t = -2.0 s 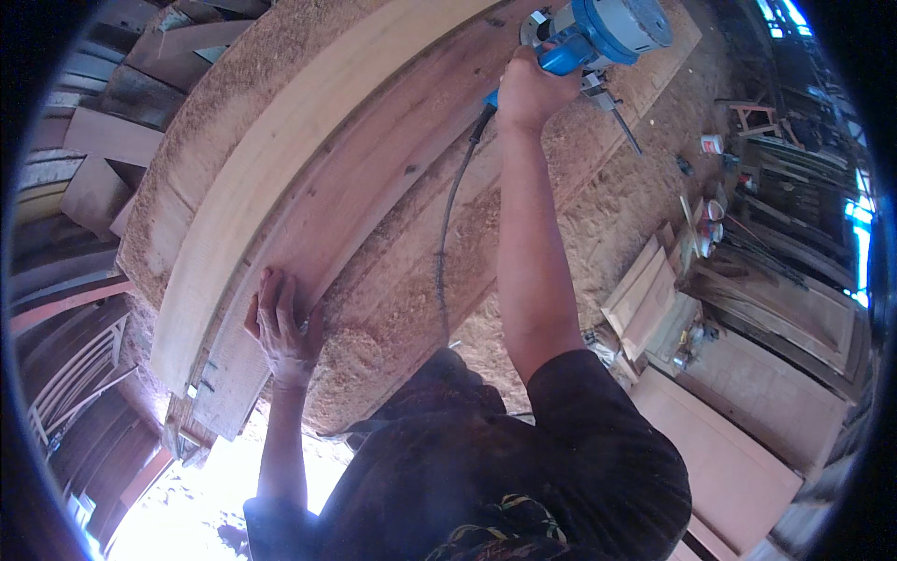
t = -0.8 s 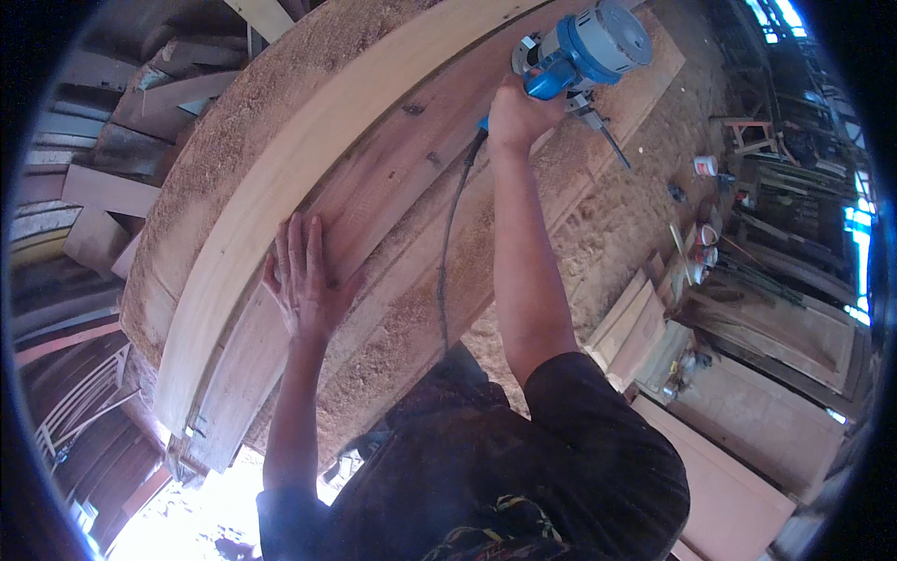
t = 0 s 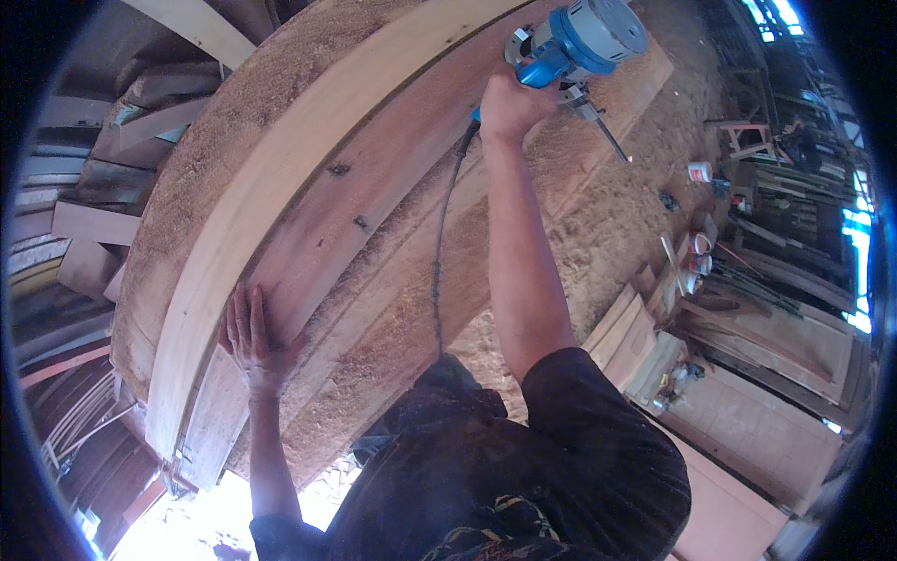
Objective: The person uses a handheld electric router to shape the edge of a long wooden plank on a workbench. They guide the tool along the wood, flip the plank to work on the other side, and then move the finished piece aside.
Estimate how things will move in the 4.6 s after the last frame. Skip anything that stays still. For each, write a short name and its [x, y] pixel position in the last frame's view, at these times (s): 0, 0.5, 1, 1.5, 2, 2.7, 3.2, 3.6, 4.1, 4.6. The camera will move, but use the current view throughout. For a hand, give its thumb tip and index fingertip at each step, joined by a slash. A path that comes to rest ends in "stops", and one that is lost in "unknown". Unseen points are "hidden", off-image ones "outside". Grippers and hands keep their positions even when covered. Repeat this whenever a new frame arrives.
blue electric router: [579, 45] [592, 32] [608, 23] [618, 14] [624, 11] [635, 6] [643, 2] outside outside outside
left hand: [298, 327]/[255, 287] [297, 330]/[251, 291] [299, 333]/[247, 297] [299, 341]/[242, 304] [297, 345]/[244, 307] [297, 354]/[242, 316] [293, 358]/[241, 320] [290, 362]/[239, 325] [287, 365]/[239, 324] [281, 370]/[237, 326]
right hand: [509, 62]/[529, 59] [529, 47]/[547, 44] [548, 36]/[566, 32] [567, 25]/[581, 22] [578, 22]/[589, 21] [592, 15]/[604, 15] [604, 7]/[614, 8] [609, 3]/[620, 4] outside outside

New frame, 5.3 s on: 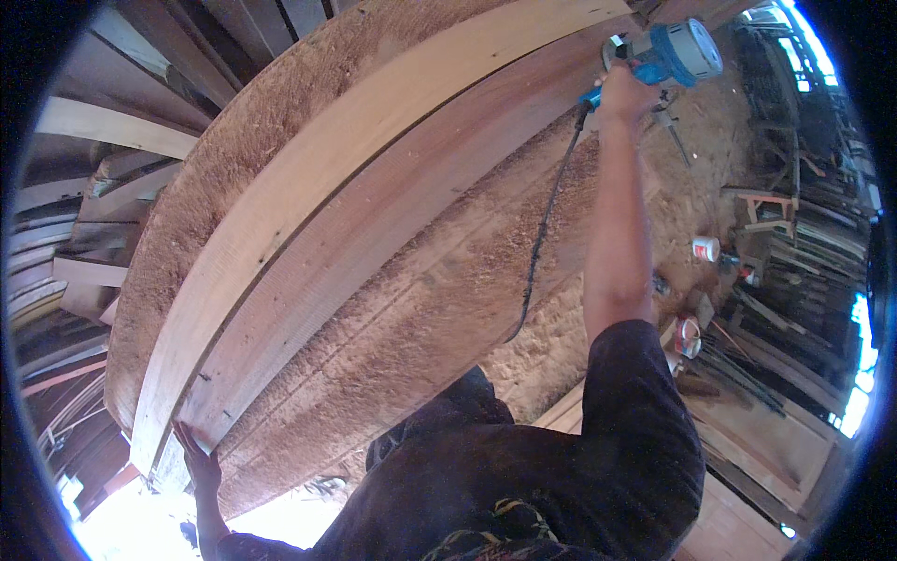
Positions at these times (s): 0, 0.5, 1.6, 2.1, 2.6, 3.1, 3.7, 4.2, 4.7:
blue electric router: [666, 58] [679, 83] [562, 417] [549, 379] [547, 324] [537, 328] [547, 334] stops
left hand: [214, 449]/[179, 425] [209, 437]/[176, 409] [436, 362]/[431, 319] [443, 307]/[465, 270] [453, 316]/[485, 274] [454, 321]/[477, 281] [480, 318]/[485, 270] [501, 331]/[490, 287] [279, 442]/[254, 440]
right hand: [610, 59]/[620, 61] [663, 108]/[668, 109] [565, 415]/[564, 421] [549, 377]/[548, 380] [557, 331]/[554, 329] [539, 352]/[533, 355] [557, 350]/[553, 346] [563, 348]/[562, 342] [478, 292]/[474, 272]

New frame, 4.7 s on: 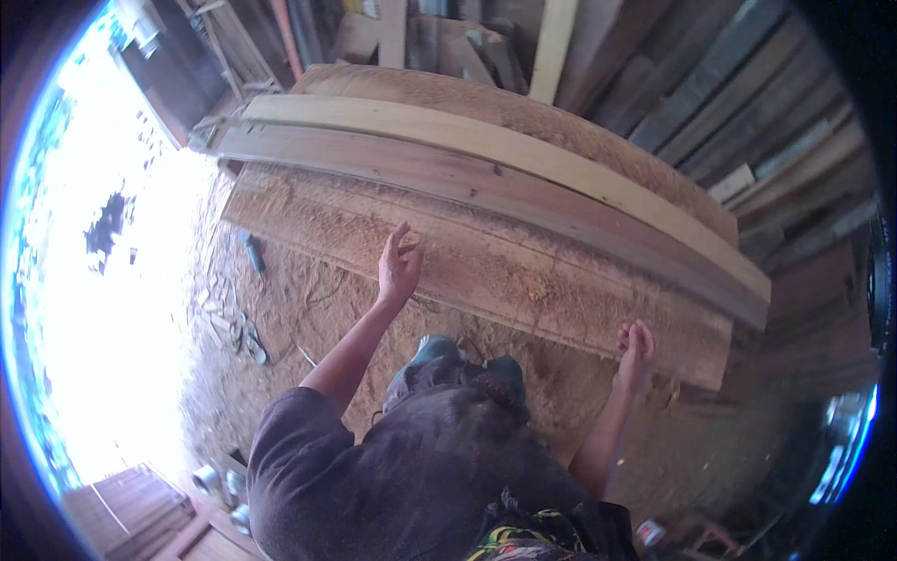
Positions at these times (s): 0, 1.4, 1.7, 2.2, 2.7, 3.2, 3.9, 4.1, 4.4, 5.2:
long reddish plank with dark knots: [505, 191] [505, 215] [507, 205] [528, 206] [672, 274] stops
long pale yellow plank: [516, 150] [508, 189] [501, 181] [535, 155] stops
left hand: [422, 250]/[406, 225] [450, 187]/[394, 187] [450, 182]/[392, 179] [440, 196]/[396, 171] [476, 241]/[474, 224] [626, 363]/[634, 352] [696, 397]/[701, 391] [722, 362]/[726, 357] [736, 279]/[735, 258] [737, 281]/[731, 261]
right hand: [634, 328]/[635, 321] [617, 195]/[619, 196] [606, 194]/[610, 185] [543, 340]/[549, 330] [543, 423]/[541, 422] [546, 429]/[544, 427] [538, 469]/[535, 468] [543, 462]/[540, 461] [640, 491]/[636, 489] [720, 426]/[717, 425]

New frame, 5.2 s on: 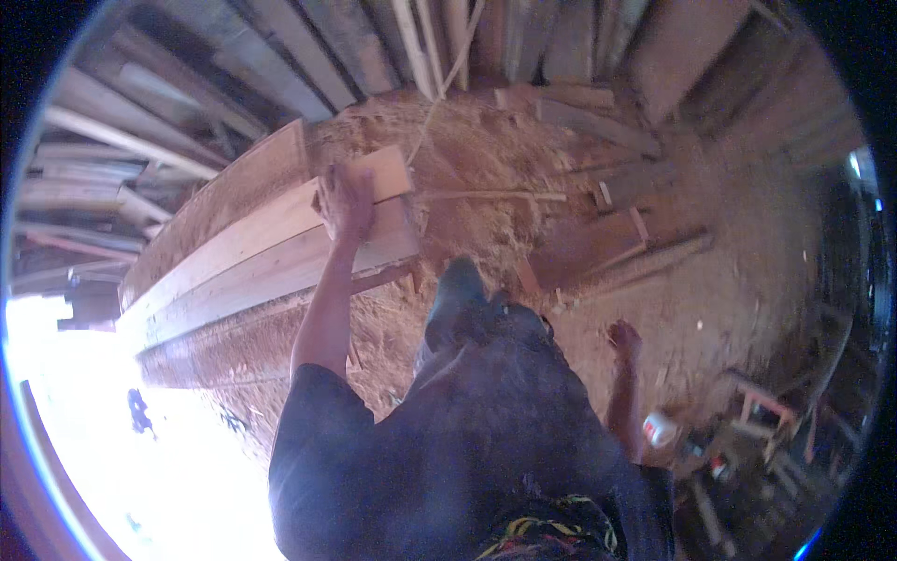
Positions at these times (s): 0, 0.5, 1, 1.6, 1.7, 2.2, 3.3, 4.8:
reddish plank with a gouge: [119, 124] [119, 124] [119, 124] [119, 124] [119, 124] [119, 124] [119, 124] [98, 87]
left hand: [364, 175]/[337, 163] [376, 184]/[347, 170] [381, 177]/[349, 171] [348, 167]/[347, 177] [344, 175]/[346, 187] [317, 193]/[338, 200] [322, 194]/[338, 188] [101, 129]/[100, 142]
right hand: [613, 322]/[612, 319] [553, 157]/[550, 168] [412, 130]/[413, 142] [487, 107]/[489, 110] [476, 86]/[480, 90] [479, 72]/[485, 75] [306, 87]/[311, 88] [124, 97]/[123, 94]

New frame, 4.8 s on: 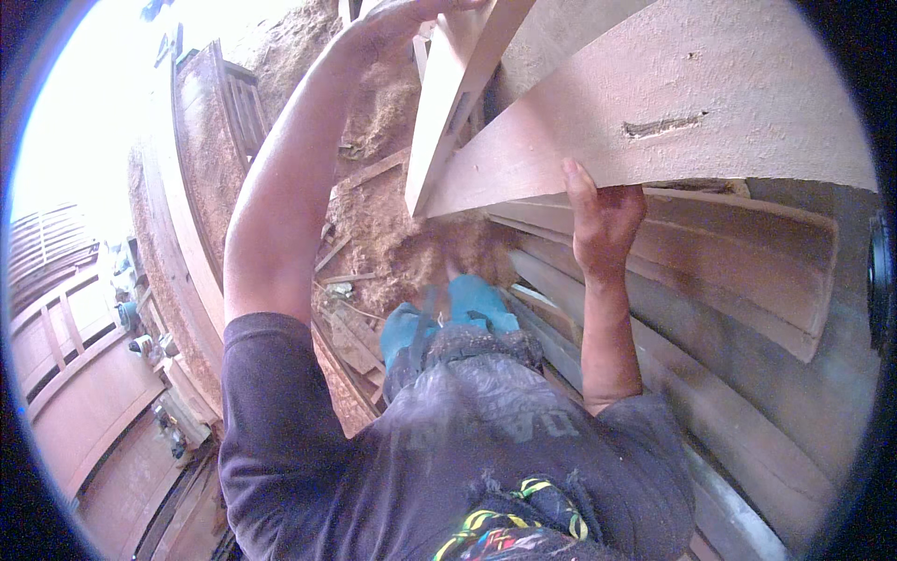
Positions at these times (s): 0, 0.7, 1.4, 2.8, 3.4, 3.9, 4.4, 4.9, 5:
pale plank with chipped edge: [462, 63] [163, 102] hidden [832, 224] [832, 252] [831, 235] [813, 280] [739, 374] [695, 391]
reddish plank with a gouge: [673, 105] [739, 121] hidden hidden hidden hidden hidden hidden hidden
left hand: [486, 7]/outside [343, 210]/[349, 106] [359, 150]/[273, 101] [514, 277]/[498, 182] [518, 272]/[508, 186] [522, 268]/[512, 181] [516, 286]/[512, 196] [543, 137]/[522, 63] [585, 79]/[560, 24]
right hand: [563, 173]/[583, 142] [565, 172]/[581, 143] [561, 144]/[584, 116] [615, 323]/[648, 290] [630, 330]/[667, 293] [640, 310]/[658, 276] [644, 324]/[671, 300] [607, 413]/[667, 363] [591, 444]/[673, 379]

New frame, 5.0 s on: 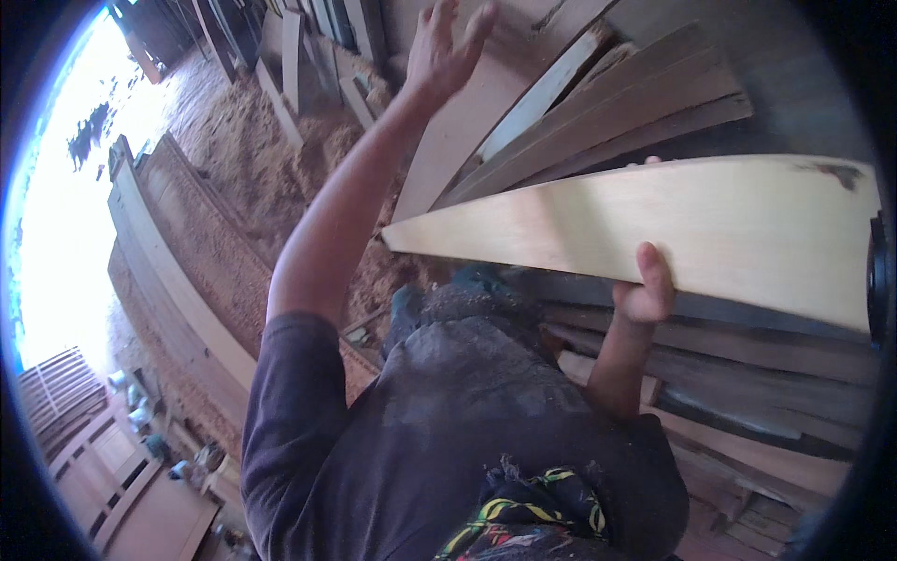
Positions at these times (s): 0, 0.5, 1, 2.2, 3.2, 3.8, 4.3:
pale plank with chipped edge: [708, 227] [692, 279] [700, 254] [443, 23] [492, 162] [484, 124] [406, 18]
reddish plank with a gouge: [491, 70] [490, 76] [283, 43] [260, 83] [410, 108] [406, 5] [524, 38]
left hand: [487, 17]/outside [450, 5]/[456, 6] [200, 22]/[229, 5] [162, 125]/[212, 80] [239, 192]/[303, 178] [281, 140]/[323, 131] [378, 222]/[370, 155]
right hand: [646, 245]/[670, 174] [648, 304]/[675, 227] [639, 272]/[651, 190] [392, 105]/[405, 58] outside [544, 59]/[473, 16] [414, 160]/[477, 60]

